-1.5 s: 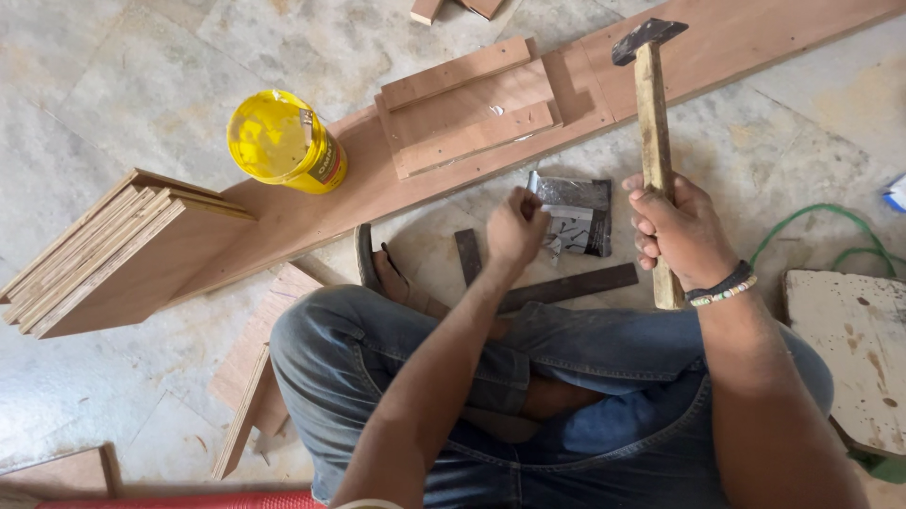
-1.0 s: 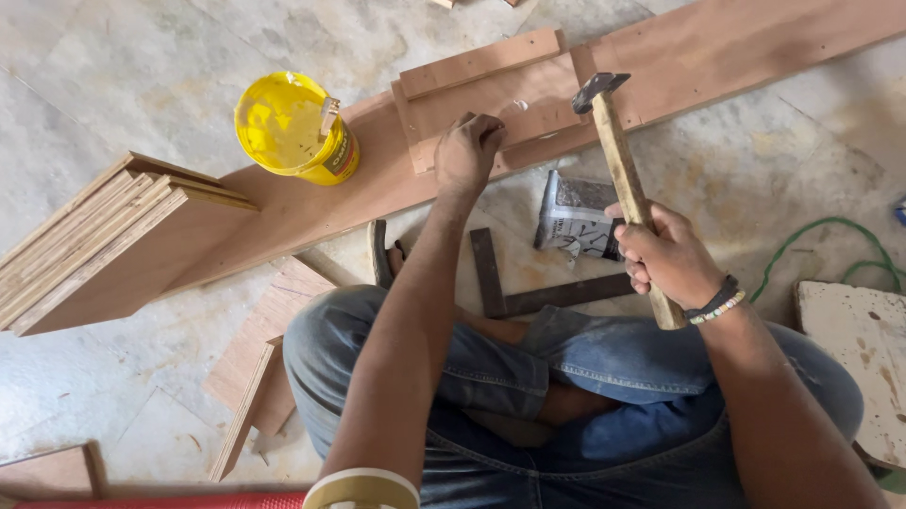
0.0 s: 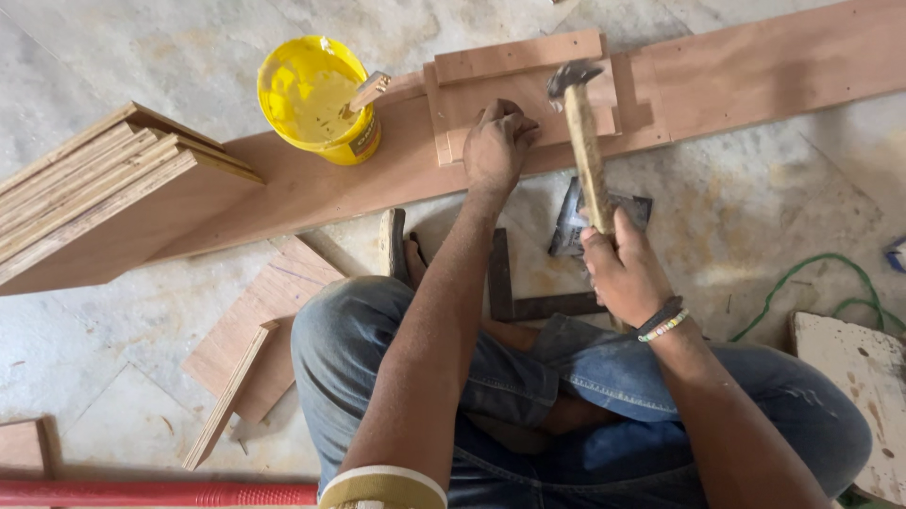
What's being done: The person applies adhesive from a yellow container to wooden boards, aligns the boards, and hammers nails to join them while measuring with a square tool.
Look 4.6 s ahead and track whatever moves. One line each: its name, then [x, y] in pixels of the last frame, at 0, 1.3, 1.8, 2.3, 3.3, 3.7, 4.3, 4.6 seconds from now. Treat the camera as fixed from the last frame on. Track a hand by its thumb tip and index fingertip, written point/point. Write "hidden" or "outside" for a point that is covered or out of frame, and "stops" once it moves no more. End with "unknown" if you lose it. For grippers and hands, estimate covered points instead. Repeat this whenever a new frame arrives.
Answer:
wooden-handled hammer: [592, 167] [744, 88] [748, 112] [864, 190] [833, 170] [711, 158] [726, 182] [710, 242]
plywood assembly with nailed strips: [521, 96] [521, 96] [521, 96] [521, 96] [521, 96] [535, 104] [551, 116] [541, 107]
left hand: [537, 134]/[531, 127] [527, 158]/[517, 118] [521, 152]/[516, 116] [527, 157]/[515, 121] [519, 164]/[511, 127] [515, 162]/[512, 125] [541, 199]/[523, 155] [295, 206]/[254, 171]
right hand: [588, 235]/[583, 222] [687, 197]/[686, 201] [667, 225]/[660, 226] [763, 198]/[743, 176] [669, 222]/[659, 213] [699, 229]/[704, 233] [687, 227]/[710, 226] [696, 202]/[703, 208]

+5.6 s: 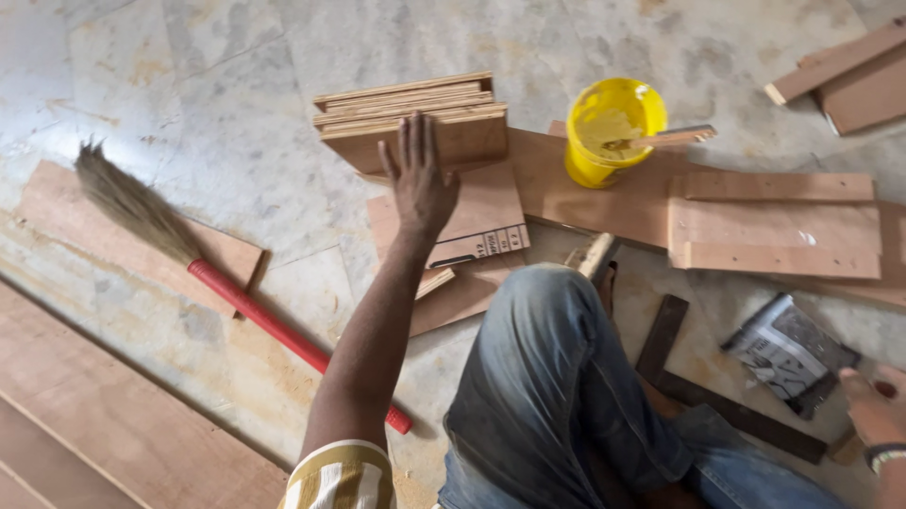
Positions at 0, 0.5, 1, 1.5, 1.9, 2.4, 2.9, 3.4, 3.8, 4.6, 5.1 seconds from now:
wooden-handled hammer: [849, 441] outside stops
plain rectangular plywood panel: hidden [365, 145] [749, 323] [800, 270] [724, 254] [721, 217] [709, 234] [707, 203] [715, 206] [765, 249] [765, 259]
plywood assembly with nailed strips: [774, 225] [774, 225] [774, 225] [774, 225] [774, 225] [774, 225] [786, 197] hidden hidden [797, 187] [797, 187]
plywood panel with ISI logo: [446, 143] [463, 140] [434, 200] stops
left hand: [456, 174]/[427, 118] [438, 149]/[426, 137] [841, 434]/[888, 430] [775, 235]/[722, 188] [764, 215]/[686, 182] [736, 225]/[677, 196] [696, 267]/[699, 171] [675, 204]/[657, 172] [651, 233]/[672, 169] [732, 240]/[721, 202] [787, 195]/[721, 155]
right hand: [838, 364]/[870, 372] [797, 364]/[816, 357] outside outside [877, 244]/[872, 254] [845, 244]/[875, 240] [781, 296]/[809, 297] [772, 296]/[797, 287] [790, 301]/[823, 287] [835, 327]/[889, 323] [893, 251]/[898, 251]

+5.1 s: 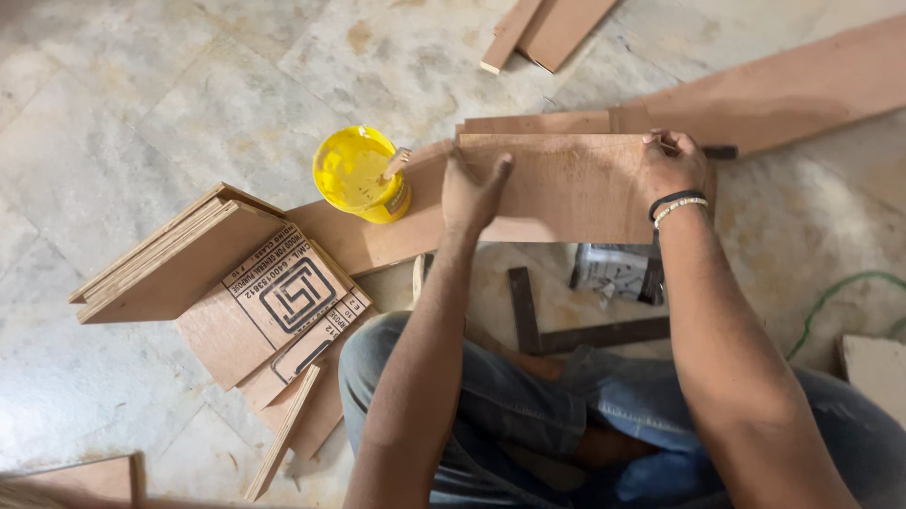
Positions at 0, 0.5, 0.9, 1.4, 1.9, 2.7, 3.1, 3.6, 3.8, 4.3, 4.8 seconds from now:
yellow adhesive tub: [361, 174] [363, 170] [426, 128] [504, 170] [506, 163] [483, 151] [434, 146] [426, 140] [429, 137] stops
wooden glue applicator stick: [395, 165] [395, 165] [462, 152] [581, 212] [568, 206] [547, 206] [576, 179] [566, 221] [555, 231] [608, 228] [648, 242]
plain rectangular plywood panel: [580, 187] [566, 169] stops
left hand: [512, 154]/[459, 144] [286, 133]/[284, 156] [323, 149]/[366, 136] [431, 140]/[493, 124] [443, 140]/[492, 128] [430, 144]/[456, 124] [374, 159]/[397, 124] [362, 158]/[391, 125] [365, 154]/[395, 122] [368, 150]/[397, 115] [370, 149]/[398, 112]
right hand: [649, 135]/[653, 133] [493, 153]/[490, 122] [463, 147]/[461, 121] [563, 222]/[568, 199] [573, 229]/[572, 211] [590, 225]/[565, 206] [636, 226]/[616, 205] [615, 252]/[598, 238] [605, 256]/[590, 243] [647, 264]/[639, 247] [671, 286]/[672, 263]

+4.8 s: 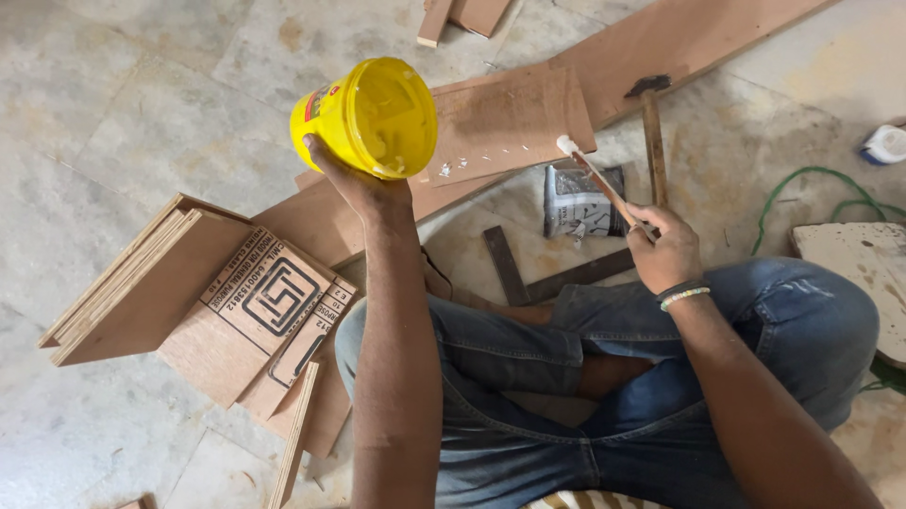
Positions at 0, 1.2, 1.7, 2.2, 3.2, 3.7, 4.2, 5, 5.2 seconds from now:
yellow adhesive tub: [367, 120] [365, 122] [361, 121] [360, 130] [411, 137] [318, 179] [301, 203] [308, 207] [308, 207]
wooden glue applicator stick: [606, 188] [482, 129] [495, 141] [544, 133] [468, 118] [309, 132] stops
plain rectangular plywood panel: [503, 124] [503, 124] [503, 124] [503, 124] [503, 124] [503, 124] [503, 124] [504, 119] [514, 46]
left hand: [305, 145]/[328, 103] [299, 146]/[321, 105] [297, 146]/[320, 105] [300, 149]/[322, 106] [347, 141]/[387, 110] [293, 226]/[316, 182] [307, 248]/[318, 204] [446, 113]/[420, 131] [432, 58]/[398, 56]
right hand: [635, 226]/[632, 203] [505, 185]/[495, 158] [522, 197]/[514, 172] [568, 187]/[567, 165] [523, 103]/[516, 63] [644, 162]/[640, 158] [624, 157]/[617, 153] [572, 119]/[585, 124] [592, 68]/[601, 81]

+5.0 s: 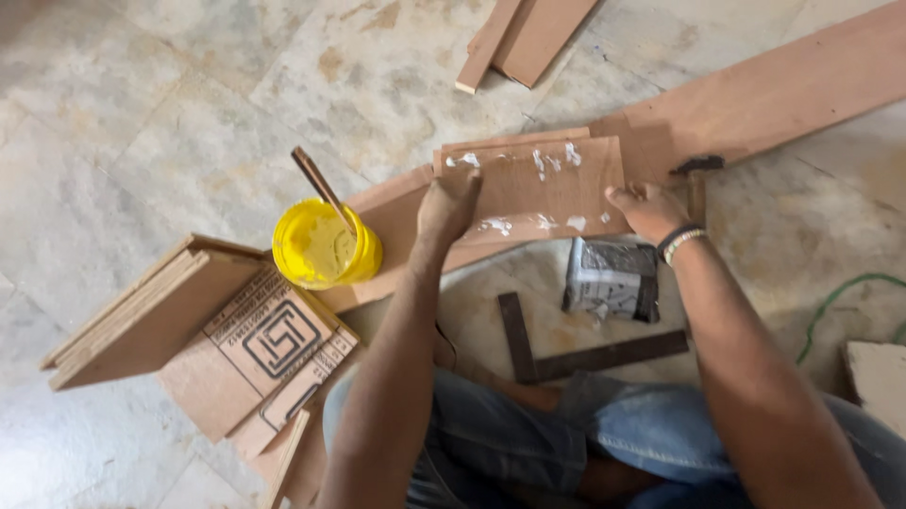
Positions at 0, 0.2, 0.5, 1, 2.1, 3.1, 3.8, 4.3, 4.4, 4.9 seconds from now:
plain rectangular plywood panel: [535, 189] [551, 126] [582, 93] [556, 158] [548, 173] [543, 175] [541, 176] [546, 180] [547, 180] [536, 183]
left hand: [478, 171]/[451, 180] [466, 126]/[435, 112] [424, 107]/[443, 85] [473, 162]/[441, 157] [490, 244]/[437, 191] [470, 244]/[434, 190] [475, 246]/[448, 211] [478, 249]/[449, 212] [478, 250]/[450, 212] [472, 255]/[436, 205]
right hand: [613, 186]/[628, 190] [641, 141]/[651, 152] [689, 98]/[696, 64] [609, 158]/[635, 118] [626, 177]/[625, 170] [598, 211]/[624, 185] [606, 208]/[621, 181] [610, 207]/[625, 185] [610, 208]/[624, 187] [633, 202]/[637, 186]

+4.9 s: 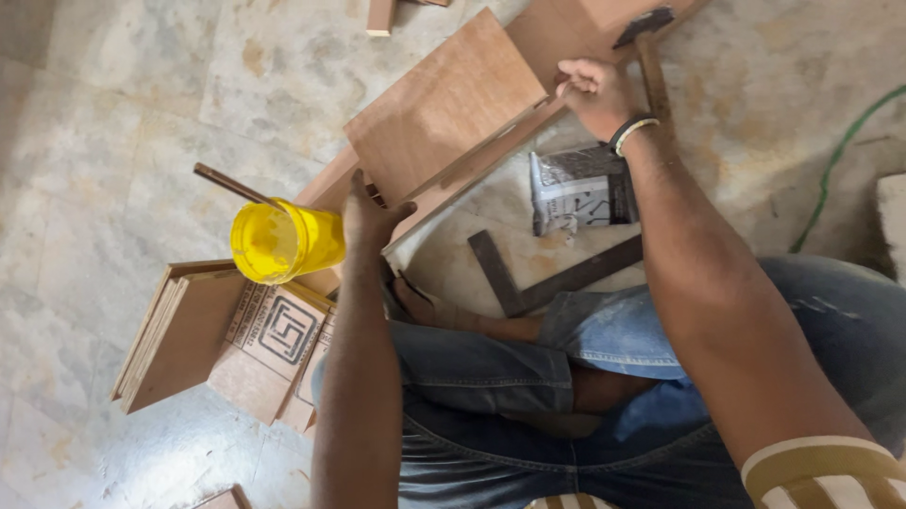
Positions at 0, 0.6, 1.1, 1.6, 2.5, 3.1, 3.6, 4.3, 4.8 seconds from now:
plain rectangular plywood panel: [446, 109] [424, 99] [410, 87] [410, 87] [411, 66] [419, 81] [419, 85] [413, 100] [420, 86]
dark metal try square: [538, 294] [515, 288] [544, 250] [446, 82] outside outside outside outside outside
left hand: [413, 207]/[361, 169] [408, 195]/[333, 156] [501, 198]/[482, 152] [441, 127]/[426, 122] [366, 85]/[355, 84] [348, 104]/[341, 124] [365, 112]/[361, 125] [365, 118]/[359, 137] [500, 108]/[446, 44]
right hand: [563, 88]/[564, 67] [475, 262]/[511, 241] [487, 217]/[522, 222] [510, 29]/[511, 49] outside outside [526, 6]/outside [522, 27]/[518, 17] [525, 26]/[522, 19]

